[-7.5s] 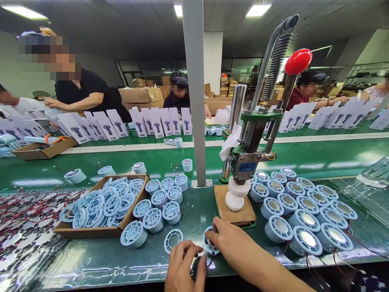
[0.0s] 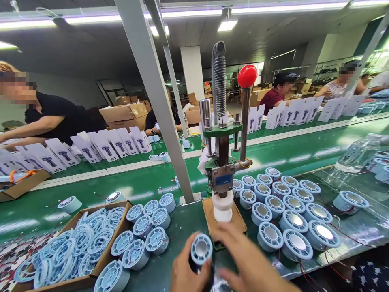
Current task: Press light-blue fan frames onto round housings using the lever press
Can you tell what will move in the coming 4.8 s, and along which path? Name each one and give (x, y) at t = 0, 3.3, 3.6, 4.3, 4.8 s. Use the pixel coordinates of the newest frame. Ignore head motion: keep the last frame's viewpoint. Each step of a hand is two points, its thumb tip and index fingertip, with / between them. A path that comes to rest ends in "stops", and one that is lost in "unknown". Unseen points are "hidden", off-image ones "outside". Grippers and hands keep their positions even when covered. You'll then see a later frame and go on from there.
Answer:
light-blue round housing: (160, 186) (160, 186) (190, 232) (214, 276) (206, 271)
light-blue fan frame ring: hidden hidden hidden (190, 278) (208, 264)
left hand: (207, 256)/(200, 233) (133, 237)/(141, 228) unknown

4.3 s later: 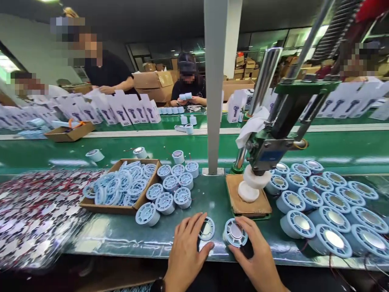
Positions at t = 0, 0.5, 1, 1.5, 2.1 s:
light-blue round housing: (235, 233) (227, 229) (226, 229) (226, 226) (248, 181)
light-blue fan frame ring: (206, 229) (226, 224) (226, 224) (225, 223) (245, 177)
left hand: (207, 241)/(207, 215) (225, 236)/(226, 208) (226, 236)/(222, 210) (226, 234)/(222, 209) (256, 184)/(247, 168)
right hand: (235, 240)/(236, 222) (229, 234)/(229, 210) (229, 234)/(233, 211) (233, 239)/(225, 210) outside/(356, 23)

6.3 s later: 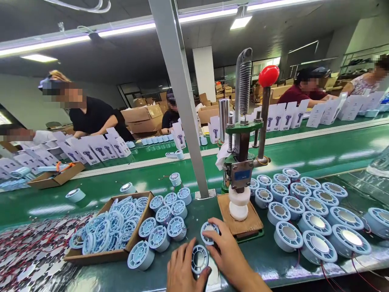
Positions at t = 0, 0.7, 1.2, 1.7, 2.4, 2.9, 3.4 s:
light-blue round housing: (210, 233) (233, 259) (231, 257) (234, 230) (236, 203) (236, 208) (236, 208)
light-blue fan frame ring: (199, 259) (232, 255) (230, 254) (233, 228) (236, 199) (236, 203) (236, 203)
light-blue round housing: (176, 178) (176, 178) (176, 178) (176, 178) (176, 178) (176, 178) (180, 168)
left hand: (198, 269)/(195, 240) (226, 272)/(231, 233) (233, 267)/(230, 231) unknown
right hand: (215, 246)/(204, 237) (237, 266)/(233, 239) (234, 263)/(235, 234) (260, 234)/(240, 211) (274, 58)/(258, 66) unknown

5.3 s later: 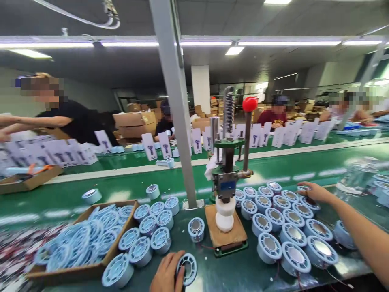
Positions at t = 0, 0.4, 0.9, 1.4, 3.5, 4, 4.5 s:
light-blue round housing: (196, 229) (196, 229) (203, 263) (211, 279) (233, 221) stops
light-blue fan frame ring: hidden (186, 270) (181, 279) (210, 270) (229, 221) (230, 222) (228, 219)
right hand: (295, 183)/(298, 186) (239, 226)/(230, 216) (205, 274)/(196, 247) (214, 288)/(211, 253) unknown

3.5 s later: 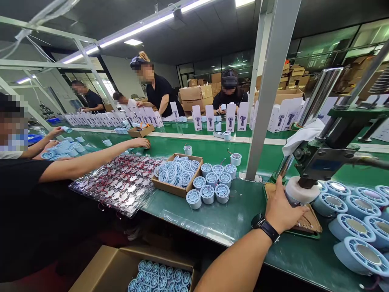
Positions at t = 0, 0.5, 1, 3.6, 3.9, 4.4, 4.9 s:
light-blue round housing: (236, 159) (236, 159) (236, 159) (236, 159) (241, 192) (272, 224) (273, 222)
left hand: (313, 212)/(279, 176) (311, 213)/(293, 183) (303, 211)/(293, 181) (183, 158)/(182, 155) (183, 156)/(184, 155) (233, 205)/(230, 212) (241, 227)/(246, 209)

